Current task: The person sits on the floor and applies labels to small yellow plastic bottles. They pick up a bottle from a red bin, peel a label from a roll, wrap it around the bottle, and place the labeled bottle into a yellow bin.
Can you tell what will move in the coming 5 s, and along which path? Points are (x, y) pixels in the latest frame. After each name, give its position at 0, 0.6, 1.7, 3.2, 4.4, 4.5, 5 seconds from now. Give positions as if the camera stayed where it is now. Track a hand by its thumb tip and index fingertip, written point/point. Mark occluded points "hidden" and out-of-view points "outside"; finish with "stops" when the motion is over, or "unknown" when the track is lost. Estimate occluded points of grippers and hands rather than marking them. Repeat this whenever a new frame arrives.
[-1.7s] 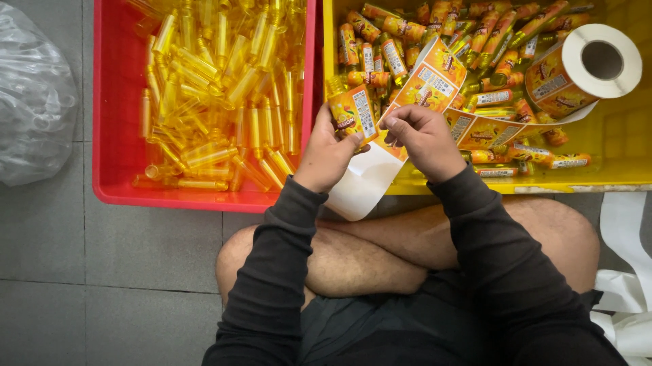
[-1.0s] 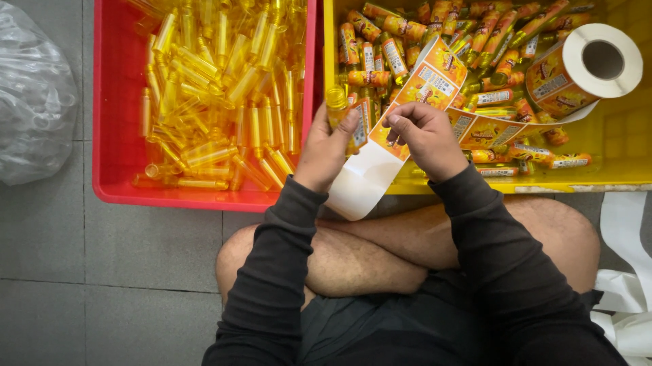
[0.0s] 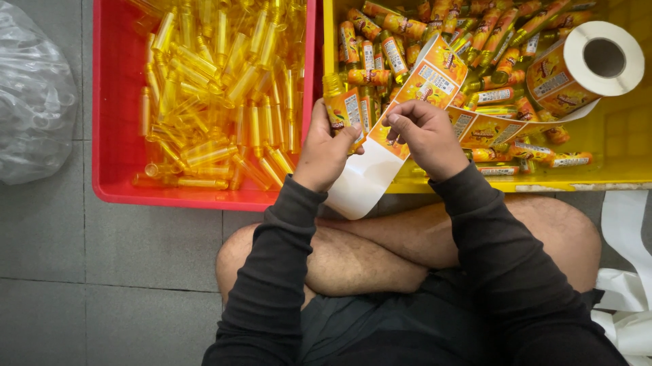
yellow plastic bottle with orange label: (343, 112) (345, 113) (335, 116) (377, 80) (365, 75) stops
strip of orange labels on white backing: (399, 125) (399, 125) (400, 126) (399, 125) (386, 113) stops
orange sticker label: (390, 135) (390, 135) (391, 136) (393, 132) (391, 108) (388, 110) (383, 116)
left hand: (356, 128)/(343, 100) (357, 119)/(349, 97) (358, 139)/(342, 108) (361, 147)/(350, 116) (367, 140)/(358, 113) (368, 138)/(355, 110) (370, 143)/(367, 113)
right hand: (389, 117)/(387, 117) (389, 118)/(388, 116) (389, 118)/(387, 116) (399, 118)/(415, 63) (375, 145)/(380, 127) (375, 143)/(378, 132) (380, 142)/(380, 128)

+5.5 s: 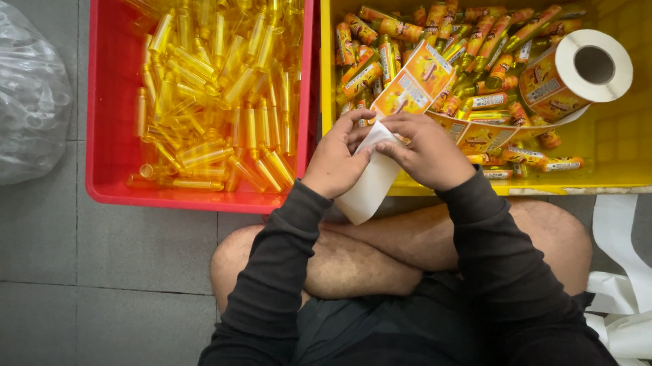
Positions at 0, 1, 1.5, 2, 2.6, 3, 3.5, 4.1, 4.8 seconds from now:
strip of orange labels on white backing: (385, 117) (392, 125) (392, 125) (388, 124) (385, 127) (368, 122) stops
orange sticker label: (389, 110) (399, 112) (398, 110) (390, 111) (481, 61) (352, 125) (362, 147) (365, 154) (402, 114)
left hand: (370, 153)/(375, 114) (358, 160)/(380, 114) (365, 166)/(391, 114) (361, 165)/(396, 115) (342, 169)/(347, 157) (334, 131)/(305, 93) (351, 152)/(338, 99) (346, 154)/(340, 95) (274, 128)/(260, 113)
right hand: (379, 147)/(378, 130) (401, 139)/(396, 131) (393, 147)/(389, 140) (405, 125)/(402, 125) (474, 97)/(505, 87) (365, 150)/(395, 108) (370, 151)/(368, 125) (375, 157)/(381, 126) (398, 121)/(417, 113)

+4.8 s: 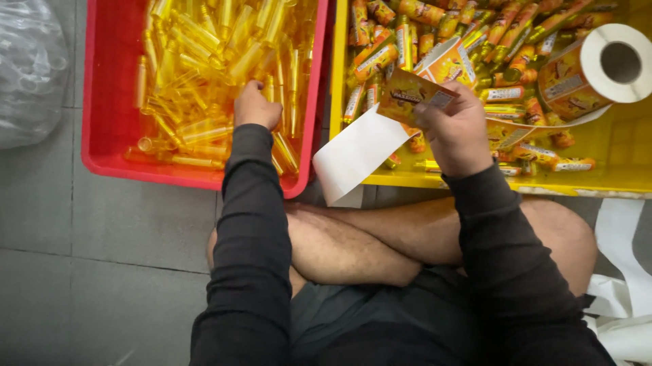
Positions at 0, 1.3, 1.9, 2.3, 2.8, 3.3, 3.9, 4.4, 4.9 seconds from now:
yellow plastic bottle: (259, 89) (341, 80) (349, 82) (350, 81) (350, 87) (355, 87) (356, 89) stops
orange sticker label: (415, 99) (406, 96) (403, 97) (402, 96) (389, 101) (386, 104) stops
left hand: (275, 105)/(261, 88) (346, 89)/(324, 56) (349, 90)/(335, 58) (341, 87)/(338, 59) (347, 91)/(350, 64) (350, 97)/(354, 64) (355, 102)/(354, 66) (361, 106)/(359, 67) (367, 109)/(363, 68)
right hand: (410, 106)/(431, 98) (409, 100)/(410, 88) (404, 95)/(402, 82) (406, 95)/(406, 84) (392, 101)/(392, 96) (384, 100)/(385, 98) stops

